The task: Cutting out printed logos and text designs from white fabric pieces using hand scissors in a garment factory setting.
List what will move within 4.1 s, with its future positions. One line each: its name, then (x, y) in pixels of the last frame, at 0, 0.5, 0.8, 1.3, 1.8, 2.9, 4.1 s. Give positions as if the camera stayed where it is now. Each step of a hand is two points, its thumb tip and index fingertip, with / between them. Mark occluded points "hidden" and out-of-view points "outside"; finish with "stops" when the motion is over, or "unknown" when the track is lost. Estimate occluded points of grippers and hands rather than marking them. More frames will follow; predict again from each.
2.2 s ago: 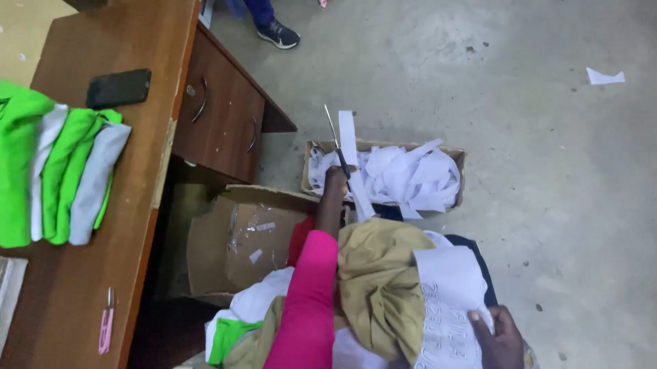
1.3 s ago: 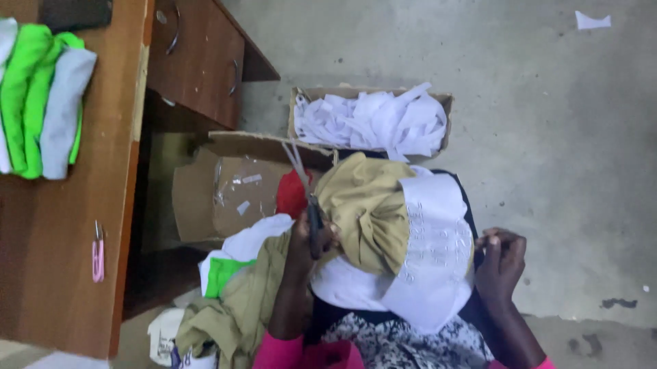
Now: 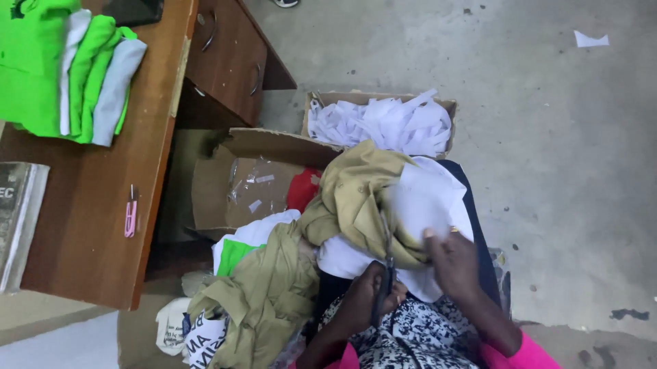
large black-handled scissors: (388, 261) (373, 255) (378, 294) (381, 286) (388, 285) (380, 268) (322, 175)
left hand: (403, 295)/(393, 281) (382, 280)/(376, 270) (365, 330)/(361, 312) (377, 334)/(366, 310) (384, 325)/(369, 309) (386, 304)/(372, 291) (367, 194)/(349, 181)
right hand: (431, 232)/(436, 259) (422, 243)/(412, 263) (400, 236)/(405, 258) (401, 249)/(386, 258) (408, 264)/(398, 253) (392, 294)/(385, 300) (401, 257)/(380, 257)

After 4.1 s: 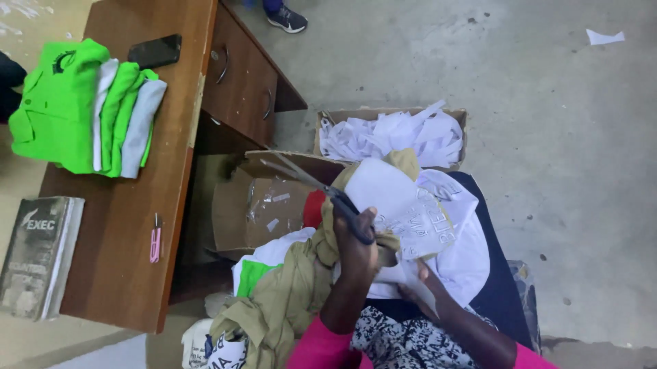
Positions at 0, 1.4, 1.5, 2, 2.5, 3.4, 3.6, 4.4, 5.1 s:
large black-handled scissors: (331, 193) (353, 241) (325, 227) (392, 206) (387, 286) (391, 296) (391, 297) (383, 271) (359, 207)
khaki embroidered shirt: (378, 205) (397, 225) (398, 224) (398, 230) (380, 223) (384, 227) (386, 228) (393, 223) (402, 231)
wide white backing offcut: hidden hidden hidden (430, 289) (432, 259) (429, 267) (429, 275) (415, 277) (523, 259)
left hand: (375, 208)/(357, 197) (375, 272)/(361, 247) (358, 255)/(343, 233) (387, 226)/(371, 215) (379, 326)/(370, 306) (384, 329)/(373, 318) (384, 332)/(377, 319) (389, 308)/(380, 290) (372, 222)/(352, 215)
right hand: (417, 269)/(396, 270) (384, 273)/(380, 254) (382, 274)/(383, 267) (422, 253)/(418, 244) (430, 260)/(423, 243) (412, 275)/(417, 255) (411, 281)/(416, 264) (404, 287)/(401, 267) (500, 258)/(482, 261)

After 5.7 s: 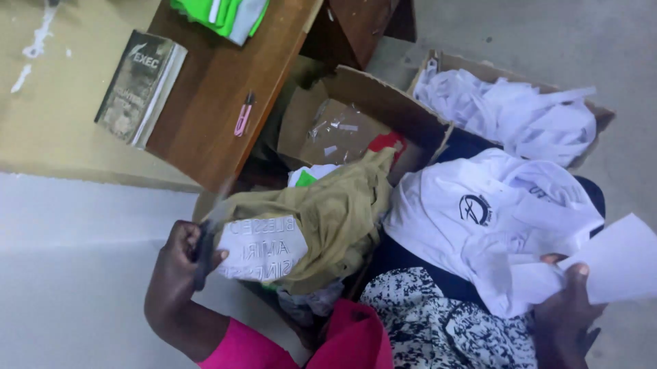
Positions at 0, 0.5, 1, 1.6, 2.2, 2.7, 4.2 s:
large black-handled scissors: (207, 234) (309, 182) (337, 172) (444, 189) (502, 203) (440, 196) (481, 144)
white shirt with black logo and lettering: (483, 220) (483, 220) (483, 220) (495, 220) (495, 234) (490, 249) (531, 229)
wide white backing offcut: (601, 266) (623, 242) (549, 120) (548, 130) stops
left hand: (227, 255)/(209, 241) (305, 194)/(295, 194) (352, 185)/(334, 179) (442, 202)/(435, 208) (495, 248)/(482, 226) (438, 239)/(429, 223) (509, 198)/(498, 172)
right hand: (578, 263)/(567, 261) (593, 239)/(597, 234) (545, 124)/(548, 120) (541, 178)/(549, 170) (529, 255)/(540, 237) (576, 238)/(526, 224) (590, 214)/(582, 204)

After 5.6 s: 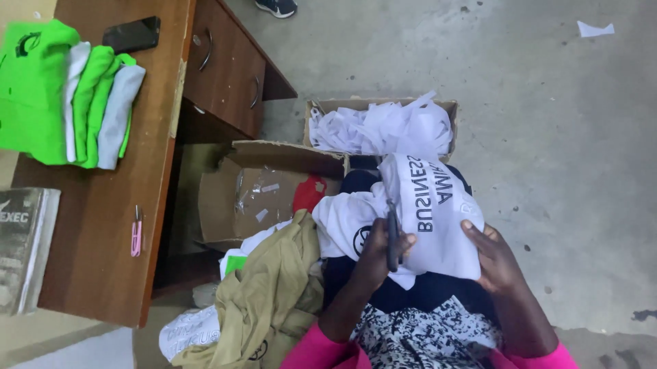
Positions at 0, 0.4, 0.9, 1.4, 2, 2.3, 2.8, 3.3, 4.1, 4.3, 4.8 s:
large black-handled scissors: (392, 223) (382, 221) (317, 227) (320, 217) (363, 201) (414, 189) (410, 295) (403, 299) (410, 279) (413, 278) (419, 278)
white shirt with black logo and lettering: (406, 220) (402, 224) (374, 231) (385, 228) (390, 214) (397, 208) (387, 202) (390, 202) (384, 202) (387, 202) (387, 206)
left hand: (411, 238)/(396, 230) (407, 251)/(394, 235) (354, 262)/(358, 239) (361, 254)/(353, 229) (401, 216)/(384, 204) (419, 211)/(412, 199) (403, 329)/(391, 318) (392, 337)/(383, 323) (406, 321)/(395, 309) (410, 320)/(396, 306) (403, 317)/(397, 306)
right hand: (459, 218)/(451, 226) (466, 251)/(452, 248) (410, 272)/(400, 252) (406, 286)/(398, 255) (438, 277)/(425, 260) (456, 254)/(449, 248) (465, 217)/(446, 225) (485, 217)/(467, 212) (462, 239)/(447, 236) (466, 242)/(447, 237) (469, 250)/(461, 227)

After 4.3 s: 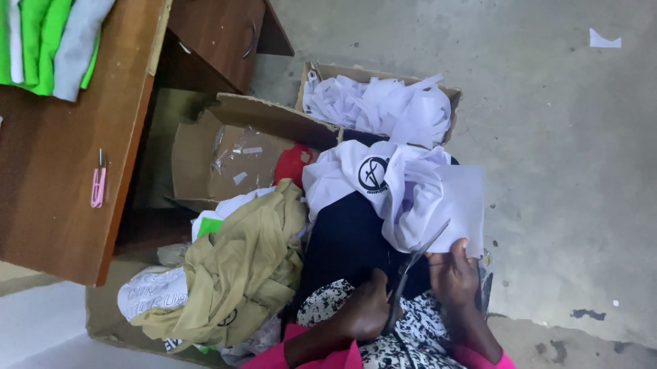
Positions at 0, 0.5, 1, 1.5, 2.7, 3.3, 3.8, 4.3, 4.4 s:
large black-handled scissors: (407, 266) (409, 266) (409, 260) (409, 252) (393, 152) (361, 220) (372, 208) (431, 254) (433, 254)
left hand: (399, 308)/(386, 292) (389, 303)/(384, 291) (403, 300)/(392, 287) (405, 290)/(392, 273) (388, 187)/(368, 164) (357, 243)/(342, 235) (358, 227)/(347, 218) (401, 243)/(401, 239) (402, 245)/(402, 241)
right hand: (464, 236)/(445, 229) (465, 244)/(458, 219) (442, 268)/(441, 261) (447, 269)/(432, 264) (443, 266)/(435, 263) (425, 192)/(420, 175) (448, 155)/(457, 155) (462, 151)/(471, 148) (474, 152)/(484, 151)

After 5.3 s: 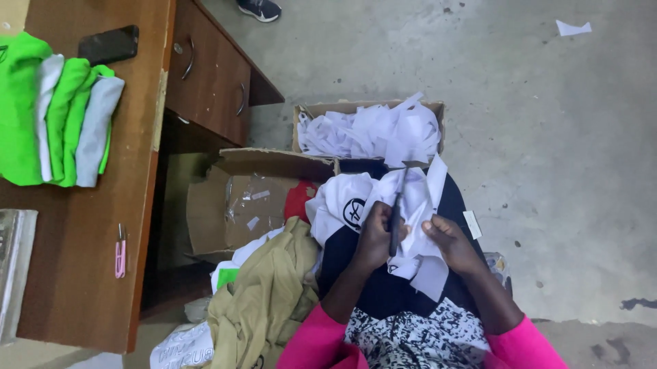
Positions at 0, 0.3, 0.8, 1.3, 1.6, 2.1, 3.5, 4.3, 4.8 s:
large black-handled scissors: (396, 208) (386, 213) (439, 283) (425, 300) (409, 279) (361, 324) (392, 304) (406, 276) (407, 277)
left hand: (409, 229)/(392, 217) (399, 239)/(381, 228) (403, 279)/(401, 276) (403, 285)/(399, 285) (391, 294)/(382, 276) (345, 366)/(343, 352) (395, 328)/(386, 323) (402, 318)/(389, 301) (409, 315)/(415, 317)
right hand: (420, 224)/(416, 235) (423, 219)/(416, 228) (430, 218)/(420, 215) (416, 245)/(410, 257) (407, 269)/(408, 271) (411, 259)/(405, 265) (411, 287)/(436, 298) (417, 286)/(422, 295) (413, 292)/(413, 301)

